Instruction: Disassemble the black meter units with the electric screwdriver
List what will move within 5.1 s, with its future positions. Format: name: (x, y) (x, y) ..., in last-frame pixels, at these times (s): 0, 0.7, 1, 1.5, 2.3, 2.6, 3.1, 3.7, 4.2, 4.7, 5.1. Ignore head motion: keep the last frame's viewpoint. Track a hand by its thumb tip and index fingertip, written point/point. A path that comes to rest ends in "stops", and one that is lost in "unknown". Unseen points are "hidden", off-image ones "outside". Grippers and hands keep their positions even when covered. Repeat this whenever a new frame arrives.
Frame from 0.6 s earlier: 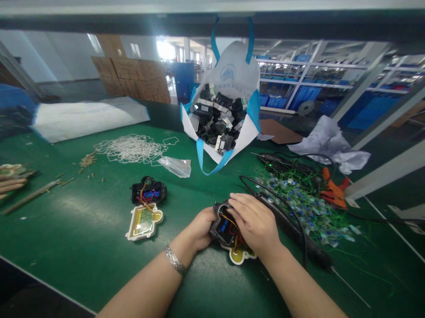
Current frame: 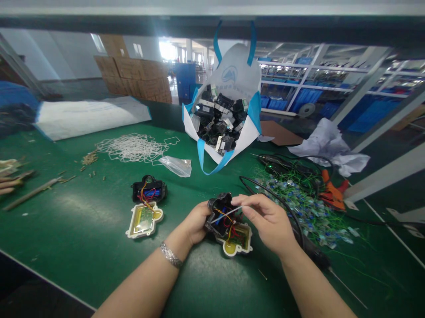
black meter unit with white cover: (229, 226) (219, 214) (218, 214) (221, 207) (226, 200) (228, 204) (229, 203) (241, 205) (240, 210) (245, 211) (244, 210)
thin white gasket ring: (227, 214) hidden hidden hidden hidden hidden hidden (225, 218) (233, 227) (239, 226) (248, 232)
left hand: (223, 210)/(224, 207) (215, 202)/(214, 199) (213, 201)/(212, 199) (207, 196)/(211, 193) (223, 216)/(224, 219) (229, 220)/(229, 223) (231, 229)/(226, 234) (217, 224)/(212, 229) (226, 234)/(227, 239) (224, 229)/(226, 235) (238, 241)/(240, 243)
right hand: (244, 205)/(241, 208) (250, 238)/(238, 239) (233, 245)/(230, 208) (230, 225)/(228, 205) (245, 197)/(243, 197) (242, 198)/(242, 198) (246, 202)/(244, 196) (259, 194)/(252, 196) (258, 198)/(254, 202) stops

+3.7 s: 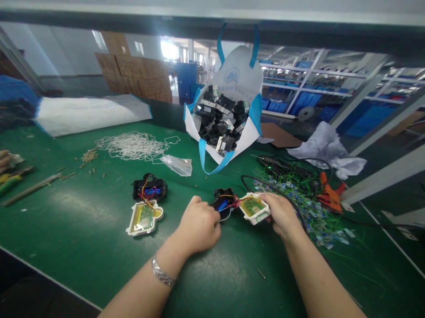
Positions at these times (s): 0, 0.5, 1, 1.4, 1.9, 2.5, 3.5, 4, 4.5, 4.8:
black meter unit with white cover: (240, 205) (240, 209) (244, 210) (244, 210) (237, 206) (235, 214) (240, 221) (240, 220) (238, 227) (237, 223)
thin white gasket ring: (225, 217) (233, 226) (238, 226) (247, 232) hidden hidden hidden (238, 229) (232, 226) (224, 232)
left hand: (217, 223)/(212, 228) (226, 233)/(227, 238) (224, 229)/(226, 234) (238, 240)/(239, 242) (234, 223)/(227, 225) (222, 220)/(225, 222) (230, 228)/(228, 211) (238, 239)/(231, 213) (231, 220)/(232, 219) (226, 212)/(226, 219)
right hand: (259, 195)/(252, 197) (258, 199)/(253, 202) (259, 199)/(255, 203) (260, 200)/(255, 202) (248, 206)/(246, 197) (244, 211)/(240, 201) (245, 215)/(235, 206) (243, 217)/(236, 210) (238, 223)/(227, 209) (238, 218)/(231, 208)

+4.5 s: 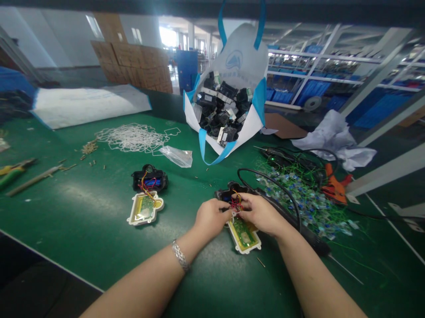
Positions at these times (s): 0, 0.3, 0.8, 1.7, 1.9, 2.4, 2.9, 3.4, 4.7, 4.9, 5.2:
black electric screwdriver: (297, 230) (297, 230) (297, 230) (297, 230) (297, 230) (297, 230) (297, 230) (297, 230) (294, 199) (360, 176) (339, 175)
thin white gasket ring: (233, 216) (225, 222) (219, 218) (215, 238) (190, 231) hidden hidden hidden hidden hidden hidden
left hand: (232, 211)/(233, 210) (227, 203)/(227, 210) (217, 203)/(220, 205) (215, 226)/(212, 227) (196, 204)/(191, 206) (162, 127)/(153, 111) (250, 253)/(245, 229) (270, 272)/(262, 271) (232, 234)/(229, 212) (234, 231)/(230, 216) (232, 230)/(229, 215)
right hand: (239, 214)/(228, 200) (240, 209)/(232, 199) (241, 209)/(238, 200) (244, 204)/(239, 197) (244, 204)/(239, 198) (244, 205)/(239, 199) (244, 207)/(239, 199) (241, 204)/(239, 196) (299, 216)/(299, 197) (315, 194)/(331, 170) (288, 181)/(312, 163)

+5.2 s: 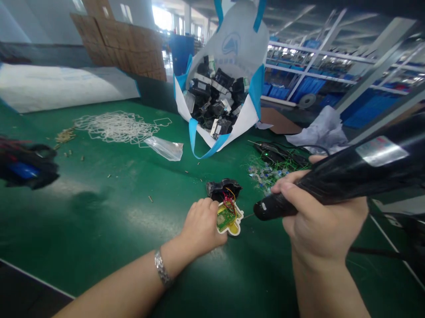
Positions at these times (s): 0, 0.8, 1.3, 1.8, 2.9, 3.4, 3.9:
black electric screwdriver: (345, 173) (313, 174) (321, 171) (317, 172) (344, 202) (365, 193) (385, 183)
black meter unit with white cover: (226, 207) (226, 208) (227, 209) (227, 210) (226, 201) (178, 159) hidden
left hand: (222, 227)/(219, 212) (222, 228)/(218, 212) (228, 233)/(222, 214) (228, 233)/(222, 213) (225, 223)/(221, 206) (157, 175)/(163, 157) unknown
right hand: (284, 178)/(312, 159) (268, 180)/(289, 163) (279, 176)/(300, 165) (281, 176)/(297, 165) (337, 176)/(359, 158) unknown

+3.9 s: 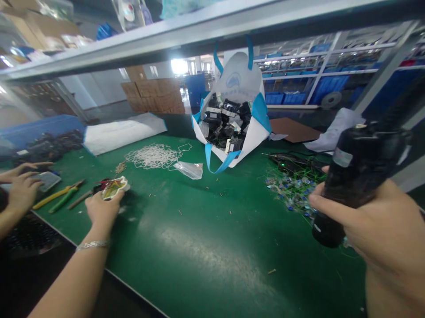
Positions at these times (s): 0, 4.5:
black electric screwdriver: (352, 181) (334, 178)
right hand: (314, 190)/(323, 183) (288, 187)/(299, 179)

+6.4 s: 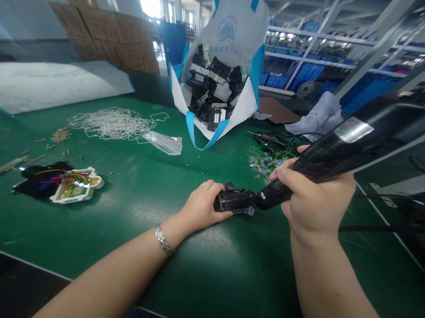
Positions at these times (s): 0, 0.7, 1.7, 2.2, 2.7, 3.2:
black electric screwdriver: (332, 155) (327, 158) (323, 193) (293, 176) (285, 183) (257, 145)
black meter unit with blue seal tag: (234, 201) (234, 201) (233, 201) (226, 200) (227, 199) (230, 198)
left hand: (229, 212)/(225, 192) (228, 217)/(228, 193) (228, 215)/(229, 194) (229, 216)/(229, 196) (230, 214)/(228, 195) (226, 220)/(233, 195)
right hand: (279, 166)/(297, 153) (280, 166)/(299, 153) (302, 183)/(328, 147) (247, 184)/(261, 169) (247, 184)/(269, 160) (242, 133)/(263, 117)

